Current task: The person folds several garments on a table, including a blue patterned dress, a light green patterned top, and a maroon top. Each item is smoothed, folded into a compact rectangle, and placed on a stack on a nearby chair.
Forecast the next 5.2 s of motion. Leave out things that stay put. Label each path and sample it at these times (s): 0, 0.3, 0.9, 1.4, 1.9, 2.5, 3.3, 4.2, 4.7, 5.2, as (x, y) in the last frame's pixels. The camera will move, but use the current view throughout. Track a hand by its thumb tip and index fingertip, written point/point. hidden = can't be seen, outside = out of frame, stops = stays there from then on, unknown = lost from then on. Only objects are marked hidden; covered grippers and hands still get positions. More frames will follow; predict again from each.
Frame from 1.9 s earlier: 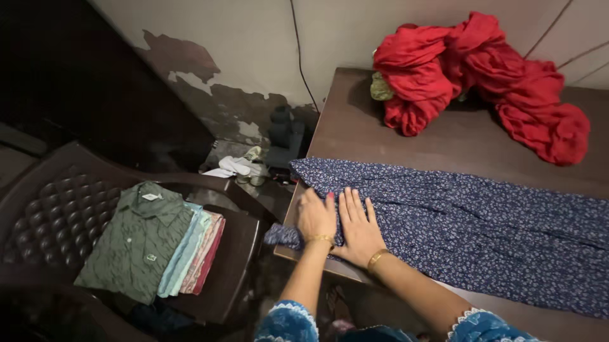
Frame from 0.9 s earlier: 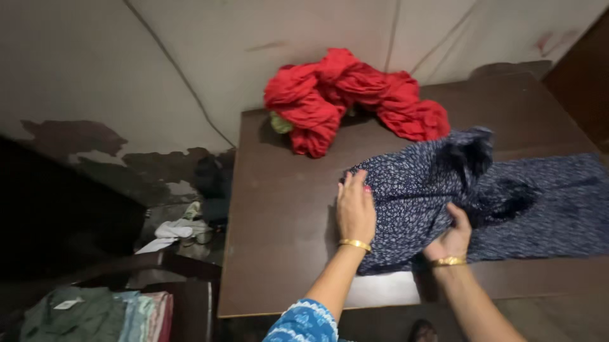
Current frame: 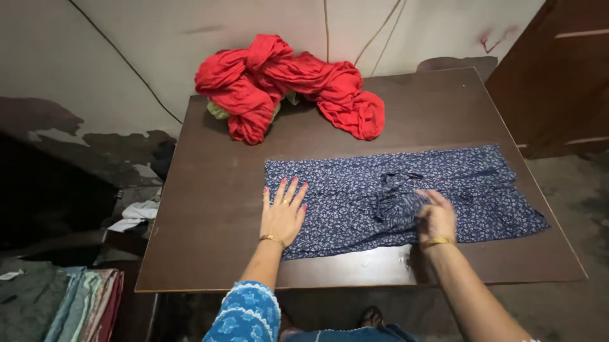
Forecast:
navy floral patterned dress: (395, 201) (387, 201) (356, 204) (356, 204) (354, 212) (380, 190) (426, 193) (406, 203) (280, 225) (56, 272)
left hand: (304, 207)/(305, 184) (296, 210)/(297, 186) (253, 202)/(255, 179) (245, 210)/(247, 188) (230, 218)/(213, 206) (388, 152)/(353, 112) (420, 186)/(401, 159) (367, 201)/(361, 196) (225, 252)/(232, 241) (2, 325)/(20, 308)
right hand: (424, 209)/(431, 189) (375, 193)/(377, 171) (295, 208)/(302, 177) (291, 214)/(298, 188) (300, 215)/(308, 190) (408, 136)/(374, 143) (497, 180)/(479, 184) (461, 194)/(444, 199) (326, 212)/(320, 214) (138, 217)/(134, 223)

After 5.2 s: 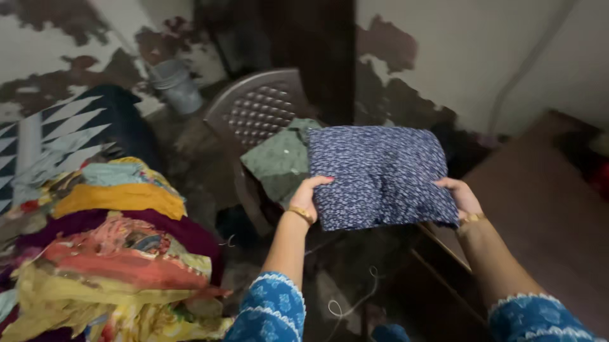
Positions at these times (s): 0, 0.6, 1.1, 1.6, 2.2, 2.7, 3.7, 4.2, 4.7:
navy floral patterned dress: (381, 177) (295, 113) (293, 148) (293, 145) (291, 136) stops
light green patterned trousers: (559, 145) (559, 145) (559, 145) (559, 145) (559, 145) (559, 145) (559, 145) (559, 145) (571, 177)
red cloth: (600, 181) (600, 181) (600, 181) (600, 181) (600, 181) (600, 181) (600, 181) (597, 180) outside
left hand: (330, 178)/(335, 174) (267, 151)/(271, 148) (268, 186)/(261, 183) (263, 164)/(256, 161) (266, 160)/(249, 162) (333, 147)/(327, 139) (532, 280)/(526, 210) (549, 269)/(529, 201) (523, 247)/(519, 209)
right hand: (435, 183)/(418, 181) (337, 105)/(329, 112) (330, 134)/(326, 130) (295, 143)/(292, 130) (301, 140)/(301, 130) (366, 149)/(372, 128) (586, 209)/outside outside outside

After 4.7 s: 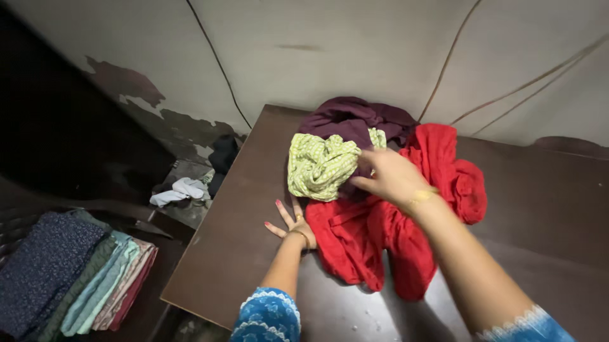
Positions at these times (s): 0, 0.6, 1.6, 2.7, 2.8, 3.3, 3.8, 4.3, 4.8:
light green patterned trousers: (322, 164) (382, 73) (474, 197) (413, 223) (412, 224) (396, 218) (393, 174) (388, 153) outside
red cloth: (400, 223) (349, 220) (263, 196) hidden hidden hidden hidden hidden hidden
maroon top: (357, 119) (387, 120) (356, 120) stops
left hand: (323, 245)/(312, 205) (334, 232)/(319, 204) (384, 171)/(364, 150) (283, 256)/(289, 219) (287, 258)/(287, 230) (335, 223)/(332, 187) (313, 150)/(312, 133) (286, 27)/(325, 23) unknown
right hand: (358, 184)/(363, 170) (409, 85)/(390, 85) outside/(525, 122) (435, 241)/(426, 230) (391, 253)/(385, 243) (356, 215)/(352, 195) (462, 110)/(436, 126) (486, 79)/(456, 82) unknown

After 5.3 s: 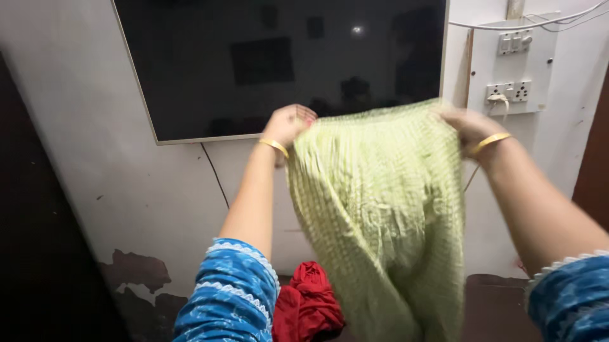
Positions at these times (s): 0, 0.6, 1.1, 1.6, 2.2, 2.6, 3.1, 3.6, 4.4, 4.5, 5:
light green patterned trousers: (385, 209) (368, 238) (363, 241) (360, 223) (338, 198) (352, 238) (387, 275) outside outside outside outside
left hand: (316, 119)/(318, 116) (362, 164)/(363, 158) (362, 147)/(365, 140) (322, 108)/(318, 105) (333, 71)/(325, 67) (261, 149)/(260, 148) (247, 264)/(249, 263) outside outside outside outside
right hand: (433, 111)/(425, 119) (370, 156)/(370, 156) (370, 160)/(364, 147) (423, 231)/(417, 220) (352, 263)/(356, 254) (449, 266)/(448, 259) (511, 318)/(499, 303) outside outside outside outside

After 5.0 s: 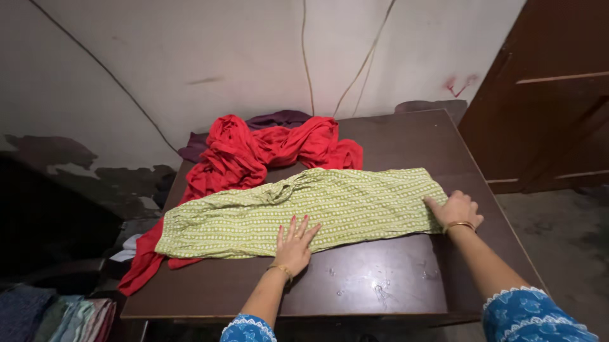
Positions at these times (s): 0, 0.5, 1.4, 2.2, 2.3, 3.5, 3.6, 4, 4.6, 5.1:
light green patterned trousers: (309, 214) (342, 221) (247, 228) (252, 231) (251, 230) (241, 217) (242, 220) (253, 221) (254, 220) (259, 225)
left hand: (304, 250)/(318, 225) (329, 228)/(326, 213) (169, 220)/(195, 216) (210, 235)/(202, 226) (213, 245)/(207, 236) (181, 227)/(192, 224) (189, 232)/(196, 229) (191, 213)/(190, 216) (197, 238)/(170, 241) (202, 229)/(188, 218)
right hand: (426, 201)/(452, 199) (477, 207)/(473, 202) (222, 213)/(224, 202) (294, 204)/(298, 183) (295, 200)/(298, 178) (303, 227)/(290, 210) (302, 236)/(287, 220) (304, 243)/(284, 223) (241, 237)/(235, 215) (247, 232)/(253, 216)

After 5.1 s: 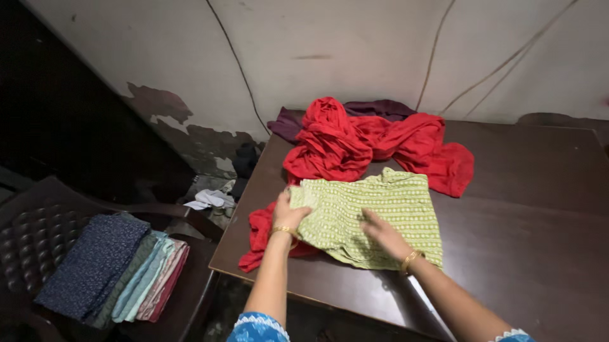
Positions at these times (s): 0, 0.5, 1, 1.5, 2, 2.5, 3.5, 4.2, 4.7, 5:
light green patterned trousers: (369, 220) (394, 223) (393, 222) (388, 201) (220, 196) (126, 230) (69, 254) stops
red cloth: (341, 147) (341, 147) (341, 147) (341, 147) (341, 147) (341, 147) (341, 147) (341, 147) (327, 146) (341, 148)
left hand: (309, 209)/(295, 194) (366, 205)/(363, 196) (405, 245)/(384, 204) (409, 254)/(381, 198) (198, 216)/(208, 187) (75, 258)/(82, 237) (129, 263)/(121, 250) (225, 204)/(223, 185) (323, 224)/(305, 196) (327, 232)/(337, 230)
right hand: (360, 226)/(362, 209) (409, 216)/(401, 216) (420, 223)/(436, 216) (395, 193)/(387, 195) (239, 169)/(236, 170) (146, 186)/(148, 188) (149, 218)/(151, 221) (257, 175)/(257, 173) (386, 184)/(383, 184) (367, 150)/(385, 129)

